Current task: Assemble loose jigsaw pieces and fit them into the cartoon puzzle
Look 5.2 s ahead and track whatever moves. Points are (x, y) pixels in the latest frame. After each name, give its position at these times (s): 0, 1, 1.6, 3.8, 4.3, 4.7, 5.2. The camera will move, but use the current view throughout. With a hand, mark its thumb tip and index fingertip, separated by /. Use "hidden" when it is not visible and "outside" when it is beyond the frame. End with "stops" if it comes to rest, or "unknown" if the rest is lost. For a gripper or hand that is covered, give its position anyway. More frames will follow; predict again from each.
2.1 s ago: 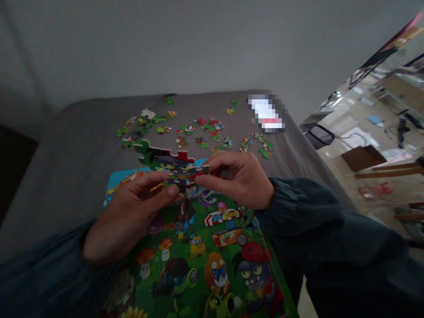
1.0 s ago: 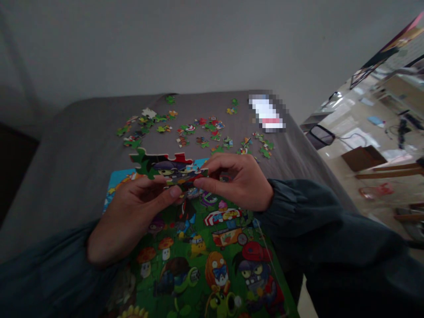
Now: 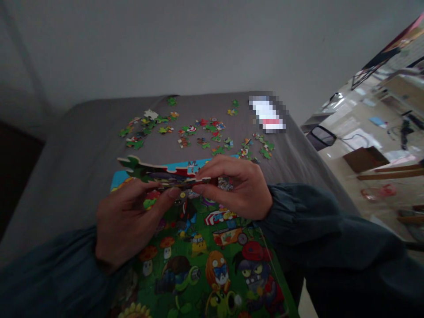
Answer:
joined jigsaw section with purple zombie and red hat: (167, 176) (168, 182) (172, 184) (267, 299) (259, 285) (259, 274) (257, 266)
right hand: (195, 189)/(196, 186) (190, 197)/(188, 193) (188, 201)/(189, 196) outside outside/(273, 311) outside/(269, 301) (266, 306)/(266, 290)

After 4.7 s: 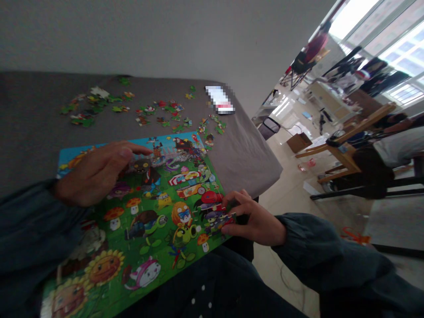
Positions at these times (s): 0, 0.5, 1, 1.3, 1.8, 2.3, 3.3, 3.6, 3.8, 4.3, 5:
joined jigsaw section with purple zombie and red hat: (215, 217) (214, 213) (211, 209) (210, 210) (211, 209) (208, 207) stops
right hand: (220, 235)/(220, 228) (217, 230)/(218, 223) (213, 229)/(217, 221) (219, 221)/(225, 200) (231, 241)/(219, 229) (226, 250)/(215, 228) (222, 73)/(214, 73) (206, 110)/(201, 107) (197, 120)/(192, 116) (192, 123)/(186, 122) (190, 127)/(185, 129)

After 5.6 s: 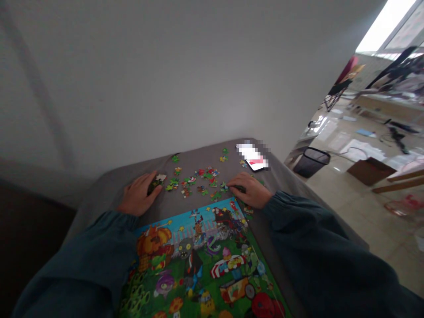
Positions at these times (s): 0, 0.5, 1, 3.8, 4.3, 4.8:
left hand: (159, 184)/(156, 173) (153, 189)/(150, 177) (157, 187)/(151, 183) unknown
right hand: (231, 189)/(226, 188) (232, 188)/(226, 188) (232, 188)/(226, 188) (243, 173)/(236, 171) (217, 214)/(213, 213) (214, 205)/(208, 199)

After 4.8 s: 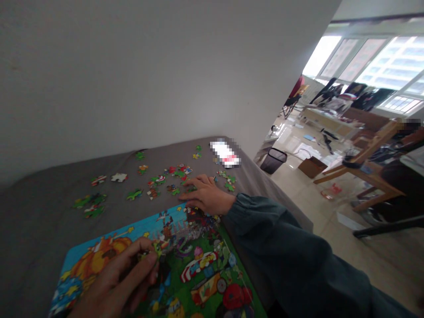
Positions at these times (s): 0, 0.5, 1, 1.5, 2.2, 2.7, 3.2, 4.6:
green jigsaw piece: (190, 193) (192, 192) (195, 191) (183, 213) (172, 209) stops
yellow-green jigsaw piece: (154, 252) (149, 251) (147, 249) (146, 252) (145, 254) (153, 257) (158, 245) (159, 254)
green, orange and white jigsaw piece: hidden (161, 243) (158, 242) (158, 243) (158, 245) (169, 245) stops
left hand: (157, 253)/(154, 270) (160, 244)/(162, 249) (163, 245)/(162, 245) (163, 246)/(162, 243) (167, 250)/(162, 246) (173, 256)/(168, 253) (166, 253)/(173, 239) (168, 255)/(170, 260)
right hand: (186, 206)/(179, 199) (192, 199)/(183, 198) (190, 198)/(188, 197) (185, 215)/(178, 213) (184, 217)/(174, 200) (170, 251)/(163, 244) (174, 246)/(158, 244) (171, 252)/(165, 255)

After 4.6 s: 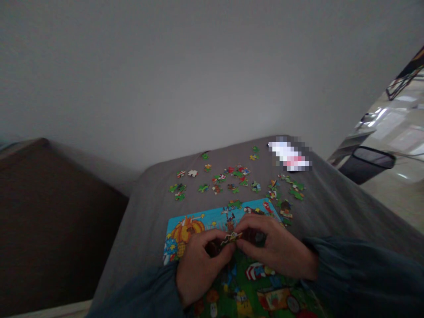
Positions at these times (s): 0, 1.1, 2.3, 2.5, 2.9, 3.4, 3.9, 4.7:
yellow-green jigsaw piece: (227, 239) (226, 229) (213, 215) (222, 219) (223, 223) (221, 236) (223, 230) (226, 241)
left hand: (236, 244)/(236, 249) (227, 230)/(227, 251) (217, 220)/(219, 231) (223, 223)/(226, 226) (225, 226)/(225, 219) (232, 241)/(225, 258) (232, 233)/(231, 235) (234, 244)/(235, 248)
right hand: (239, 242)/(234, 243) (236, 240)/(236, 244) (235, 236)/(235, 233) (237, 241)/(232, 236) (235, 238)/(235, 228) (234, 239)/(234, 233) (232, 239)/(238, 228) (237, 249)/(237, 245)

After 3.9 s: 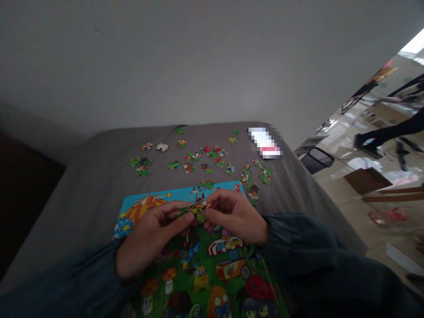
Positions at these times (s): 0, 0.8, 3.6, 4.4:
yellow-green jigsaw piece: (189, 211) (190, 223) outside outside
green, orange and white jigsaw piece: (200, 211) (203, 222) outside outside
left hand: (198, 214)/(197, 216) (198, 226)/(199, 229) outside outside
right hand: (197, 220)/(205, 209) (200, 231)/(202, 226) (241, 164)/(235, 160) (243, 161)/(233, 160)

